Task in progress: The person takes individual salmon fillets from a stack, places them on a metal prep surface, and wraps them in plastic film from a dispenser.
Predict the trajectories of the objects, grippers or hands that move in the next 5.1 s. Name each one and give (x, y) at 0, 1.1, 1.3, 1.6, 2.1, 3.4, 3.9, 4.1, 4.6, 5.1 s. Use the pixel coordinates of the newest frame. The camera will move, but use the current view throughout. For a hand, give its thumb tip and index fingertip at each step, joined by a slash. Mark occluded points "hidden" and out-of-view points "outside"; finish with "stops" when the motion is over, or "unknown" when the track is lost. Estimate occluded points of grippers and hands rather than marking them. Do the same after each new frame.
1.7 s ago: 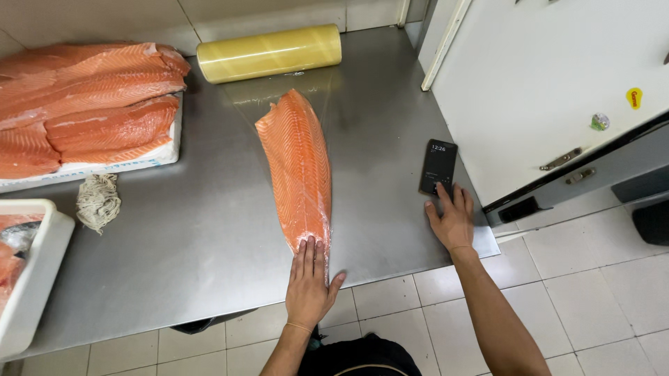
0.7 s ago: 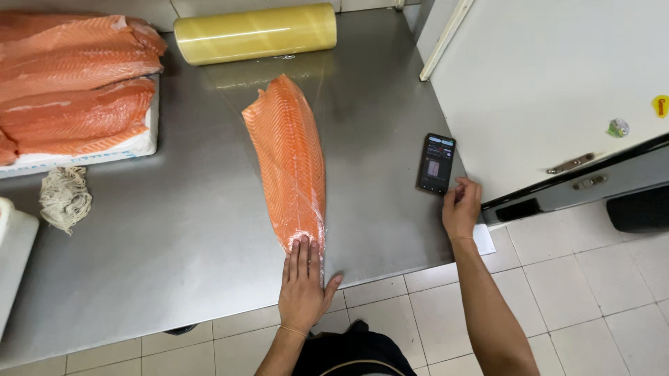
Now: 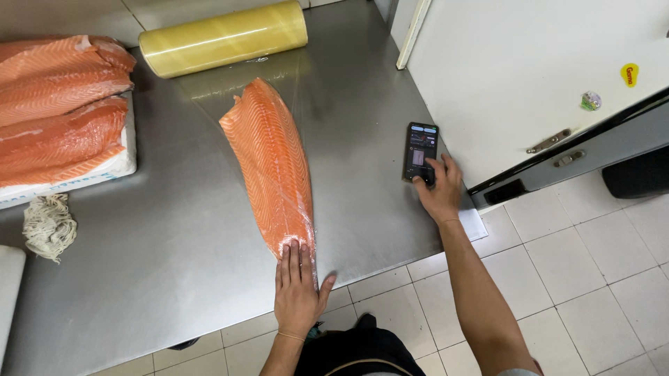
left hand: (336, 281)/(304, 252) (336, 282)/(304, 252) (336, 282)/(305, 252) (336, 281)/(304, 252) (336, 281)/(304, 252) (310, 309)/(315, 300) (187, 112)/(178, 111) (157, 58)/(141, 60) (168, 38)/(150, 52) (200, 134)/(205, 141)
right hand: (417, 182)/(427, 164) (415, 184)/(433, 161) (416, 183)/(435, 161) (407, 182)/(426, 157) (416, 179)/(441, 162) (427, 185)/(445, 169) (325, 103)/(323, 112) (300, 48)/(315, 44) (279, 21)/(309, 27) (325, 98)/(335, 83)

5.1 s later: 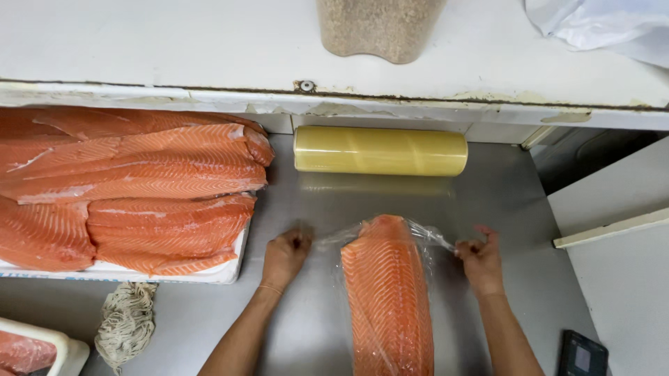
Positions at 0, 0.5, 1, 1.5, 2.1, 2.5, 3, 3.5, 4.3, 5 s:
yellow roll of plastic film: (380, 151) (381, 146) (382, 150) (382, 150) (384, 154) (380, 162) (381, 172) (380, 160) (380, 162) (379, 155)
left hand: (310, 240)/(310, 246) (308, 144)/(300, 149) (316, 170)/(299, 160) (313, 220)/(298, 184) (323, 153)/(292, 155) (315, 214)/(294, 183) (372, 185)/(356, 152) (378, 175)/(366, 141) (376, 176)/(366, 140) (364, 343)/(370, 370)
right hand: (460, 245)/(475, 230) (449, 147)/(461, 148) (457, 180)/(475, 167) (459, 216)/(477, 201) (457, 166)/(468, 179) (462, 216)/(475, 201) (439, 193)/(445, 188) (442, 185)/(438, 186) (326, 296)/(319, 296) unknown

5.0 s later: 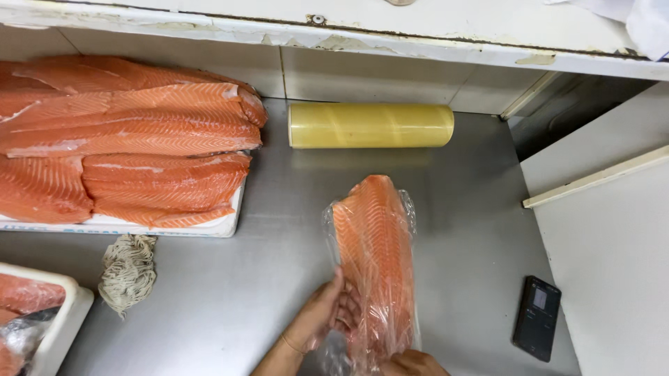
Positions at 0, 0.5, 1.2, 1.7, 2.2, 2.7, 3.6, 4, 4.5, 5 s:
left hand: (354, 286)/(358, 311) outside (355, 224)/(349, 230) (327, 205)/(325, 214) (319, 211)/(314, 225) (305, 226)/(303, 231) outside outside (329, 357)/(309, 353) (409, 331)/(384, 290)

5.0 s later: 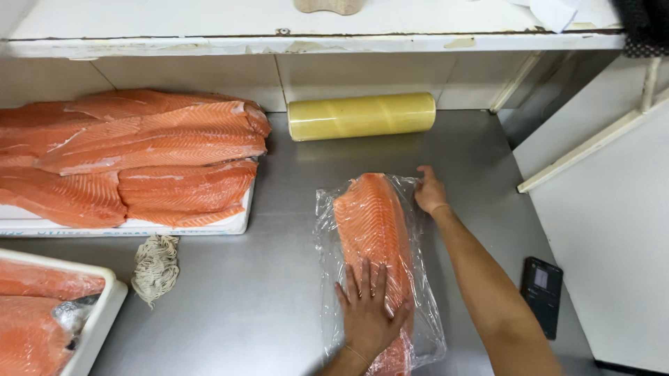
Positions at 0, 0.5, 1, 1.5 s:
left hand: (411, 305)/(384, 267) (411, 329)/(387, 290) (381, 328)/(352, 316) (392, 315)/(366, 318)
right hand: (420, 184)/(419, 167) (350, 244)/(343, 220) (335, 231)/(326, 208) (347, 251)/(340, 250)

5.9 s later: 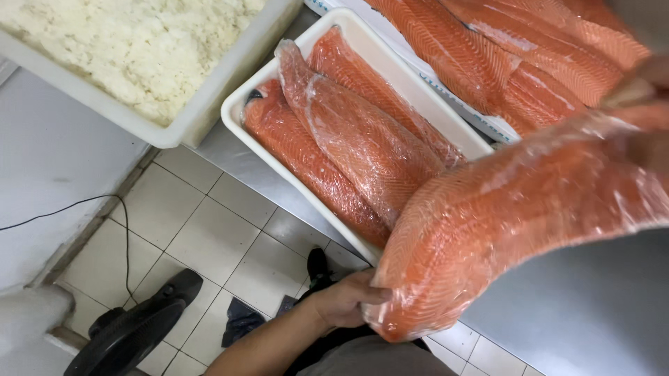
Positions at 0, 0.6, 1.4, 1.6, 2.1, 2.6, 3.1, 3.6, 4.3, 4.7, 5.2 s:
salmon fillet: (502, 209) (386, 193) (361, 194) stops
left hand: (389, 305)/(412, 295) (435, 277)/(450, 280) (364, 296)/(371, 301) (338, 265)/(344, 274) (354, 293)/(312, 244) (525, 336)/(513, 337) (593, 298)/(571, 306) outside/(666, 125) (569, 313)/(549, 324) (585, 331)/(574, 323) (593, 354)/(589, 356)
right hand: (606, 147)/(589, 136) (347, 106)/(323, 98) (283, 130)/(254, 103) (316, 114)/(319, 67) (356, 241)/(348, 210) outside/(505, 364) (630, 338)/(622, 335) outside unknown

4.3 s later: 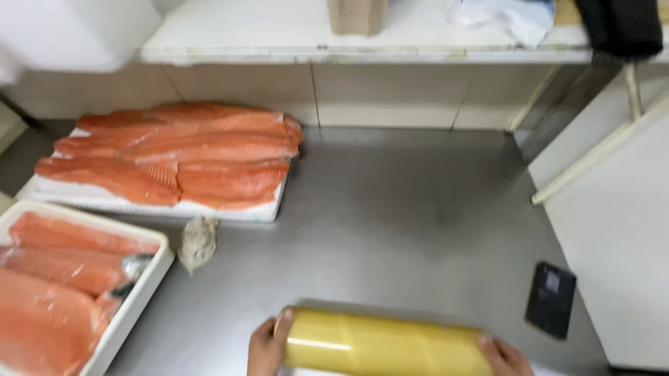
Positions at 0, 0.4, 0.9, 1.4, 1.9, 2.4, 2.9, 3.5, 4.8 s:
yellow roll of plastic film: (385, 346) (391, 350) (387, 365) (382, 360) (383, 359) (381, 365) (378, 366) (374, 368) (378, 363)
left hand: (286, 320)/(292, 340) (274, 331)/(287, 327) (287, 350)/(285, 354) (280, 359)/(279, 353) (281, 355)/(281, 356) (287, 369)/(280, 362) outside/(282, 372) outside/(291, 364) outside

